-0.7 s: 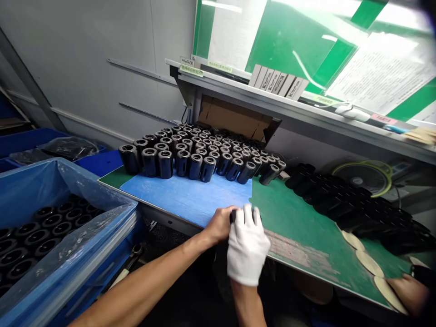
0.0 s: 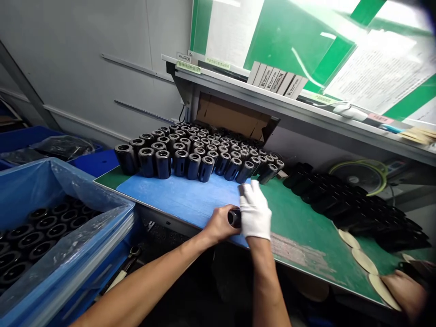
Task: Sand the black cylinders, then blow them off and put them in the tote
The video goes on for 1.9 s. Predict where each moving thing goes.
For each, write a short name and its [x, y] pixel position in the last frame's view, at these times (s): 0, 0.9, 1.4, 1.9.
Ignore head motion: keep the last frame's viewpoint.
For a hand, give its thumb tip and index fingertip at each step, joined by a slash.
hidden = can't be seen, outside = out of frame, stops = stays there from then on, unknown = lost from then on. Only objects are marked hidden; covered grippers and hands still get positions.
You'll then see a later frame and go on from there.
glossy black cylinder: [239, 218] [242, 221] [242, 219] [244, 227]
gray-brown sanding sponge: [246, 193] [243, 207] [242, 216] [243, 232]

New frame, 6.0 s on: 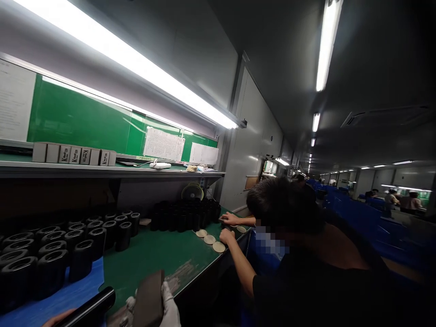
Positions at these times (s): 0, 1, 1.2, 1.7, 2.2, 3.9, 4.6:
glossy black cylinder: hidden [92, 321] outside outside outside outside outside
gray-brown sanding sponge: [149, 300] [163, 303] [148, 306] outside outside [99, 280] [91, 296]
right hand: [144, 293]/[143, 283] [171, 288]/[169, 283] [150, 292]/[157, 283] outside/[72, 325] outside/[76, 316] [96, 293]/[100, 277] outside/[76, 305]

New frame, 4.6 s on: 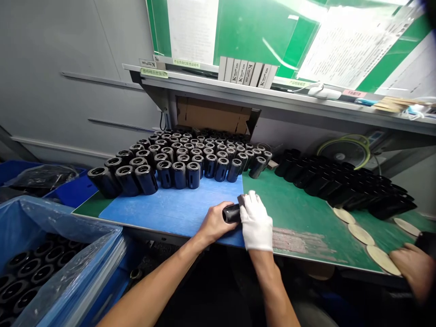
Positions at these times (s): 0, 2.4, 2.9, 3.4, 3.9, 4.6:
gray-brown sanding sponge: [245, 203] hidden [248, 224] [237, 206] [232, 199] [268, 210]

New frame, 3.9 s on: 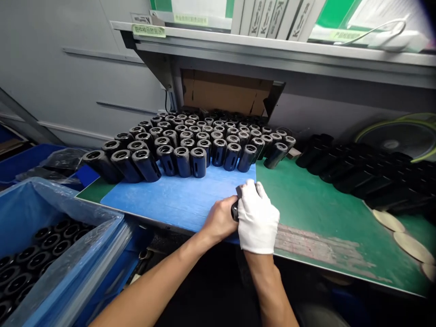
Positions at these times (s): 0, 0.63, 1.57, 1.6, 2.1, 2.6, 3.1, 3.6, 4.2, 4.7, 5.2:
glossy black cylinder: [241, 210] [250, 212] [246, 213] [244, 216] [239, 217] [240, 222] [236, 214] stops
gray-brown sanding sponge: [245, 194] [290, 212] [266, 181] [277, 182] [242, 225] [241, 232] [279, 190] [255, 228] [293, 194] [251, 201] [249, 202]
left hand: [247, 218]/[249, 210] [247, 224]/[249, 203] [245, 226]/[246, 205] [244, 228]/[244, 206] [238, 229]/[240, 211] [236, 223]/[239, 217] [235, 229]/[236, 207] [236, 228]/[238, 205] [239, 232]/[238, 207] [234, 230]/[241, 206] [234, 231]/[242, 206]
right hand: [248, 218]/[246, 201] [289, 221]/[299, 205] [269, 192]/[269, 178] [275, 192]/[277, 178] [240, 235]/[239, 215] [235, 240]/[235, 222] [274, 199]/[276, 186] [254, 232]/[256, 212] [287, 195]/[292, 183] [250, 218]/[247, 202] [251, 216]/[248, 201]

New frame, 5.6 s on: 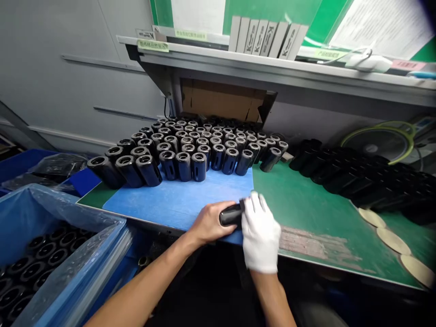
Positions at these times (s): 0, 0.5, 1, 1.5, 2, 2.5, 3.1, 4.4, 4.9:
gray-brown sanding sponge: [247, 206] [243, 193] [281, 190] [251, 216] [253, 200] [253, 213] [255, 219] [266, 208] [326, 244]
right hand: [247, 215]/[245, 201] [248, 212]/[245, 199] [276, 191]/[280, 179] [251, 214]/[249, 199] [256, 210]/[256, 195] [252, 213]/[249, 199] [249, 211]/[248, 197] [261, 218]/[260, 202] [348, 245]/[345, 230]

